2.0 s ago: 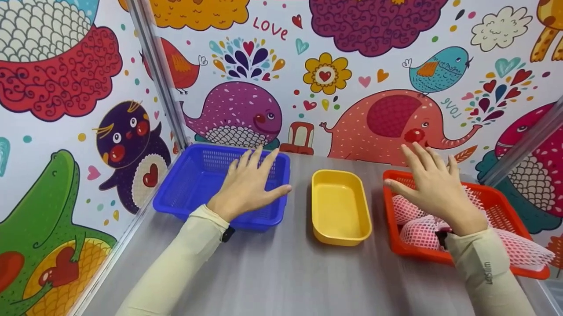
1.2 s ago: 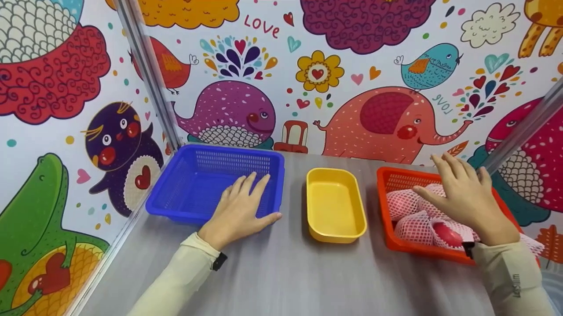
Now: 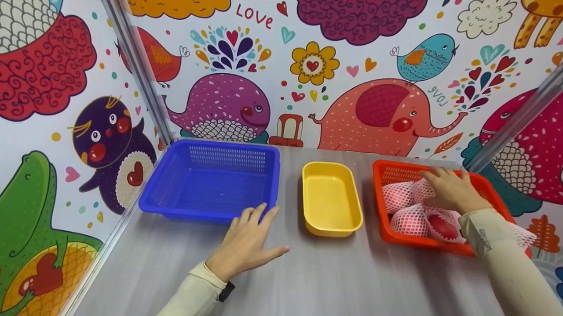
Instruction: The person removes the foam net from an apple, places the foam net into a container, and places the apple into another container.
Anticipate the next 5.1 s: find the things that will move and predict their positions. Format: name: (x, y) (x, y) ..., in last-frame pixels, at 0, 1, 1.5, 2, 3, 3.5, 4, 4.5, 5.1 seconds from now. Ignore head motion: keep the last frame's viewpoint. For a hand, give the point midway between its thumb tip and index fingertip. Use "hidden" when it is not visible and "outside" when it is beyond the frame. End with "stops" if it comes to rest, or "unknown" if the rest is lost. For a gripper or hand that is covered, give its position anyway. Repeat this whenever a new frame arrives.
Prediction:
red apple: (435, 192) (421, 186) (363, 231) (325, 263) (321, 265) (320, 264) (312, 270) (300, 265) (290, 265)
white foam net: (434, 192) (419, 186) (361, 231) (323, 264) (319, 266) (319, 265) (314, 271) (314, 270) (336, 230)
left hand: (284, 231) (287, 235) (287, 241) (283, 256) (305, 275) (307, 271) (310, 278) (302, 270) (291, 268)
right hand: (420, 194) (413, 191) (355, 235) (318, 267) (313, 271) (313, 269) (307, 274) (317, 271) (347, 230)

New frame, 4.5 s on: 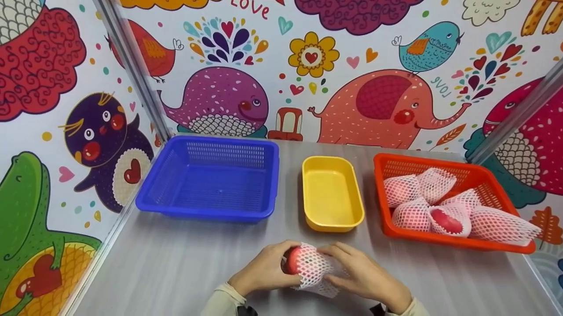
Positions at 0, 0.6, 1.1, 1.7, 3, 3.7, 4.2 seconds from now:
red apple: (301, 262) (291, 263) (288, 268) (289, 268) (265, 180) (256, 160) (258, 169)
white foam net: (316, 268) (338, 227) (329, 204) (331, 207) (333, 201) stops
left hand: (303, 267) (292, 266) (290, 270) (290, 270) (267, 184) (254, 160) (257, 168)
right hand: (319, 269) (348, 227) (336, 203) (343, 207) (353, 253) (351, 258) (350, 261)

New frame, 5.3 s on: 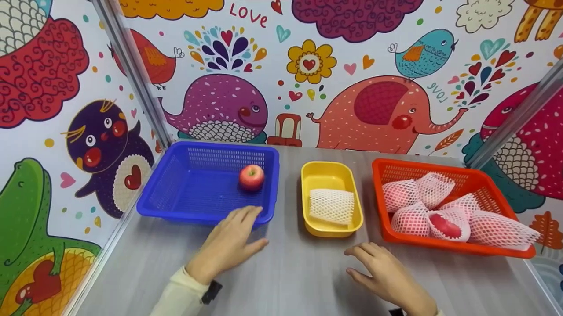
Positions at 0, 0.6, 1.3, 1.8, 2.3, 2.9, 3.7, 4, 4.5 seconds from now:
red apple: (491, 228) (491, 228) (491, 228) (492, 227) (481, 218) (466, 204) (338, 266) (325, 279) (324, 280)
white foam net: (501, 231) (501, 231) (501, 231) (496, 228) (482, 218) (461, 203) (336, 266) (323, 279) (323, 280)
left hand: (265, 227) (268, 244) (268, 248) (265, 251) (264, 252) (266, 254) (268, 261) (270, 264) (272, 268)
right hand: (346, 268) (362, 254) (473, 204) (479, 228) unknown

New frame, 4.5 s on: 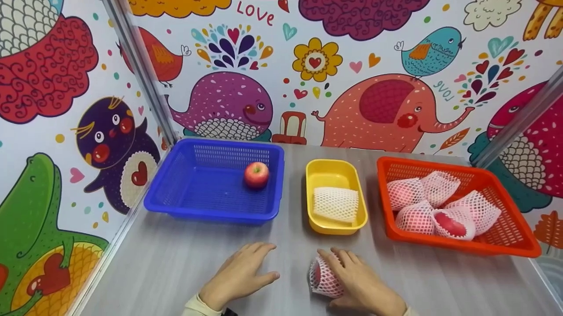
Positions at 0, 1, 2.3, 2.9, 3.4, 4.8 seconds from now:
red apple: (329, 276) (325, 266) (302, 264) (287, 259) (285, 263) (284, 263)
white foam net: (328, 276) (324, 266) (308, 265) (329, 249) (335, 179) (334, 175)
left hand: (277, 263) (303, 271) (298, 272) (289, 264) (287, 269) (286, 268)
right hand: (323, 281) (321, 270) (326, 269) (350, 249) (356, 182) (355, 226)

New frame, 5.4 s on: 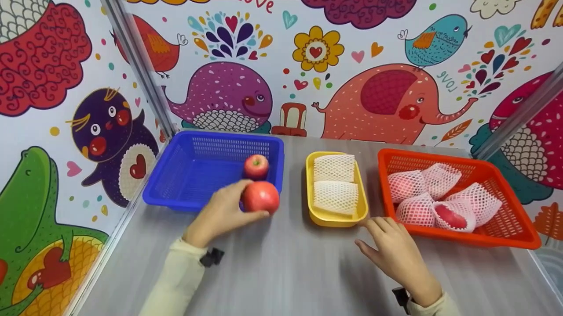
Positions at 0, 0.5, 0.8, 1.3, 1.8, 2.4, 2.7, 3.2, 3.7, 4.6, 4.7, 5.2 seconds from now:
red apple: (260, 198) (258, 187) (257, 189) (256, 194) stops
red apple: (404, 185) (404, 185) (404, 185) (404, 185) (404, 185) (404, 185) (404, 185) (404, 185) (402, 183) (396, 179) (390, 190) (341, 255)
white foam net: (406, 185) (406, 185) (406, 185) (406, 185) (406, 185) (406, 185) (406, 185) (406, 185) (401, 183) (391, 179) (384, 190) (336, 255)
left hand: (264, 206) (257, 193) (256, 194) (253, 192) (264, 207) (277, 235) (277, 237) (278, 240) (274, 240) (275, 242) (276, 243) (281, 245)
right hand: (358, 238) (358, 244) (357, 244) (356, 244) (355, 245) (357, 243) (379, 214) (401, 170) unknown

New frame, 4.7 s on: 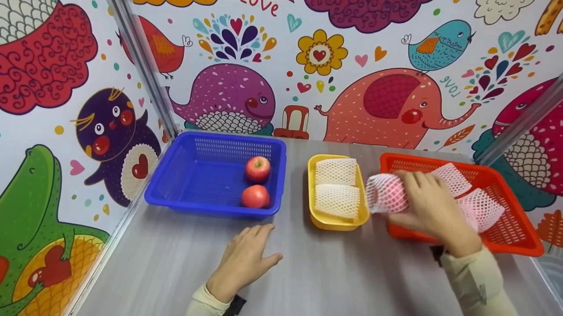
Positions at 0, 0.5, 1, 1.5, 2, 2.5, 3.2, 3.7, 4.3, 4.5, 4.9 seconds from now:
red apple: (392, 194) (342, 259) (334, 267) (334, 266) (330, 260) (326, 259) (313, 262) (305, 260) (289, 254) (284, 253) (283, 258)
white foam net: (387, 194) (337, 259) (329, 267) (328, 266) (325, 260) (322, 259) (313, 263) (314, 263) (322, 258) (331, 238) (337, 196)
left hand: (277, 246) (282, 248) (282, 250) (282, 252) (296, 263) (306, 270) (304, 270) (300, 264) (289, 257) (284, 257) (285, 261)
right hand: (390, 199) (341, 262) (329, 271) (334, 270) (329, 265) (324, 263) (314, 269) (321, 269) (340, 265) (353, 246) (356, 206)

